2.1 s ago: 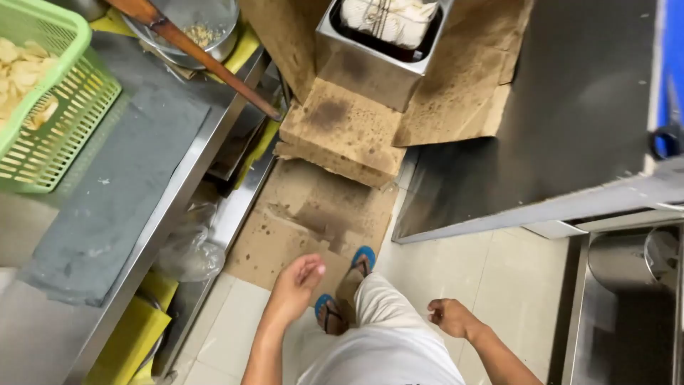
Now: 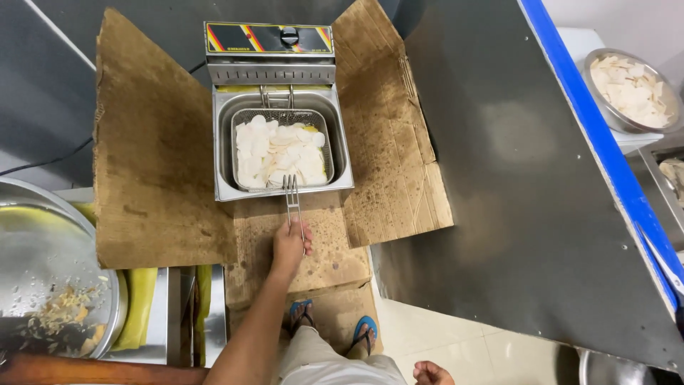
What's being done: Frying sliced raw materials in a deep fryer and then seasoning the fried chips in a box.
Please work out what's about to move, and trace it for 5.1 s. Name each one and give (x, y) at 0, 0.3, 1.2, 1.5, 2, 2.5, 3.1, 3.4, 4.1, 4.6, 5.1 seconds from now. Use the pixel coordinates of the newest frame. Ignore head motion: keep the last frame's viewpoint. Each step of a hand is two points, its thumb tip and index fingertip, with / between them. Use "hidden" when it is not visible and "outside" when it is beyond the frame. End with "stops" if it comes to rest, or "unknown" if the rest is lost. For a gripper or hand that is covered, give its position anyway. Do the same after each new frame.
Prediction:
left hand: (295, 218)/(308, 223) (302, 241)/(306, 242) (298, 257)/(291, 259) (294, 252)/(292, 259) (285, 251)/(294, 251) (287, 254)/(290, 252) stops
right hand: (415, 369)/(415, 367) (392, 337)/(390, 335) (310, 252)/(306, 245) (301, 241)/(298, 238) (307, 246)/(302, 240) (306, 249)/(300, 241) (305, 253)/(301, 243) stops

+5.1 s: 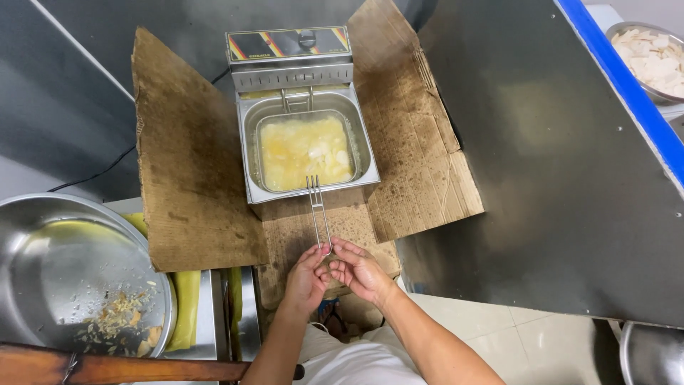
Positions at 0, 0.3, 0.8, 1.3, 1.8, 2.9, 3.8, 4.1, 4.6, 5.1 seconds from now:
left hand: (322, 247)/(321, 244) (321, 249)/(320, 245) (320, 249)/(319, 246) (320, 249)/(320, 245) (320, 250)/(319, 246) (318, 251)/(316, 248) (308, 234)/(319, 238) (311, 237)/(318, 241) (310, 239)/(315, 240) (312, 243)/(309, 241)
right hand: (336, 248)/(330, 240) (335, 249)/(330, 240) (335, 251)/(330, 242) (336, 251)/(330, 242) (336, 251)/(330, 242) (351, 262)/(346, 253) (588, 361)/(574, 321) outside outside outside

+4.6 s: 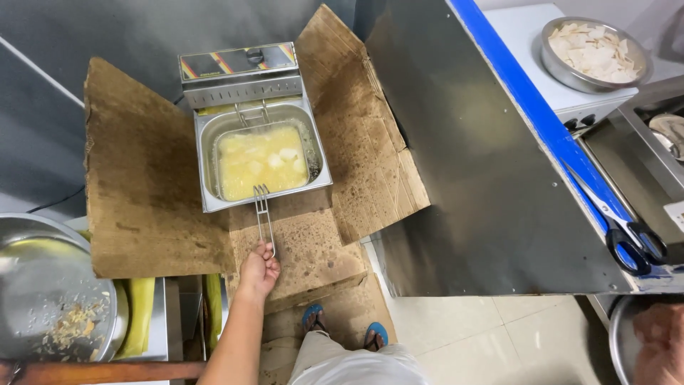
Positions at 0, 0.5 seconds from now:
right hand: outside/(662, 326) (651, 300)/outside

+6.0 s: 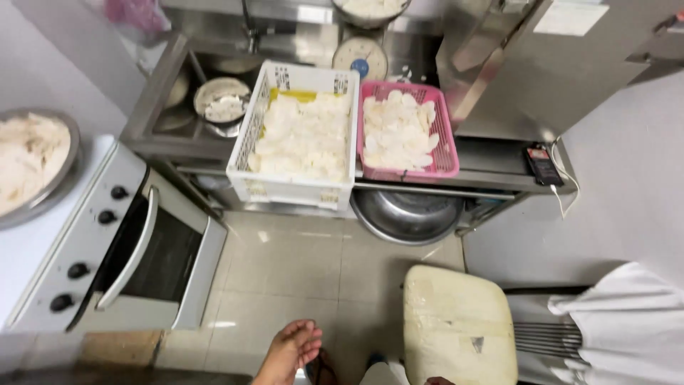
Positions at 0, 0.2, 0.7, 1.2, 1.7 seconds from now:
left hand: (311, 319)/(313, 321) (308, 301)/(311, 301) (301, 270)/(305, 272) (303, 284)/(308, 285) (307, 275)/(311, 277)
right hand: (426, 373)/(419, 370) (429, 339)/(423, 337) (425, 139)/(428, 130) (424, 127)/(412, 108) (409, 122)/(403, 123)

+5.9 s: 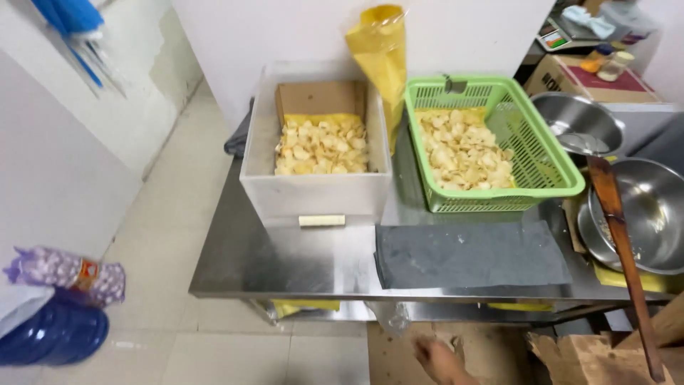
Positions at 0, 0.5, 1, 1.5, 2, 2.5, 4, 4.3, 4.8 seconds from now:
clear plastic bag lined with yellow paper: (383, 66) (383, 66) (383, 66) (383, 66) (383, 66) (390, 36) (375, 24) stops
right hand: (414, 351)/(414, 344) (314, 307)/(313, 305) (303, 259)/(294, 280) (308, 256)/(292, 278) (290, 185)/(324, 199) (297, 219)/(318, 229) (342, 140)/(360, 149) (352, 168)/(361, 192) (358, 158)/(365, 184)

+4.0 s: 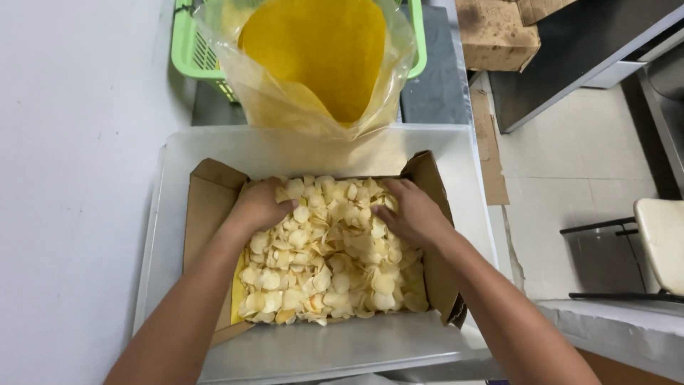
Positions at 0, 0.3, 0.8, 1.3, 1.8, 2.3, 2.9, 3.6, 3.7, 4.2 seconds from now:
clear plastic bag lined with yellow paper: (312, 64) (312, 64) (312, 64) (312, 64) (312, 64) (312, 64) (312, 64) (312, 64) (312, 64) (331, 53)
handful of fried chips: hidden hidden (328, 212) (327, 214) (326, 211) (327, 209) (350, 39) hidden hidden hidden
left hand: (294, 199)/(282, 185) (299, 207)/(279, 192) (293, 203)/(269, 199) (315, 209)/(294, 207) (318, 196)/(300, 203) (316, 203)/(295, 184) outside (305, 28)/outside (295, 44)/outside (271, 63)/(285, 77)
right hand: (378, 209)/(384, 183) (370, 204)/(393, 195) (354, 194)/(374, 190) (334, 197)/(352, 190) (329, 210)/(346, 189) (326, 233)/(347, 173) (331, 32)/outside (328, 21)/outside (336, 20)/outside (387, 64)/(370, 57)

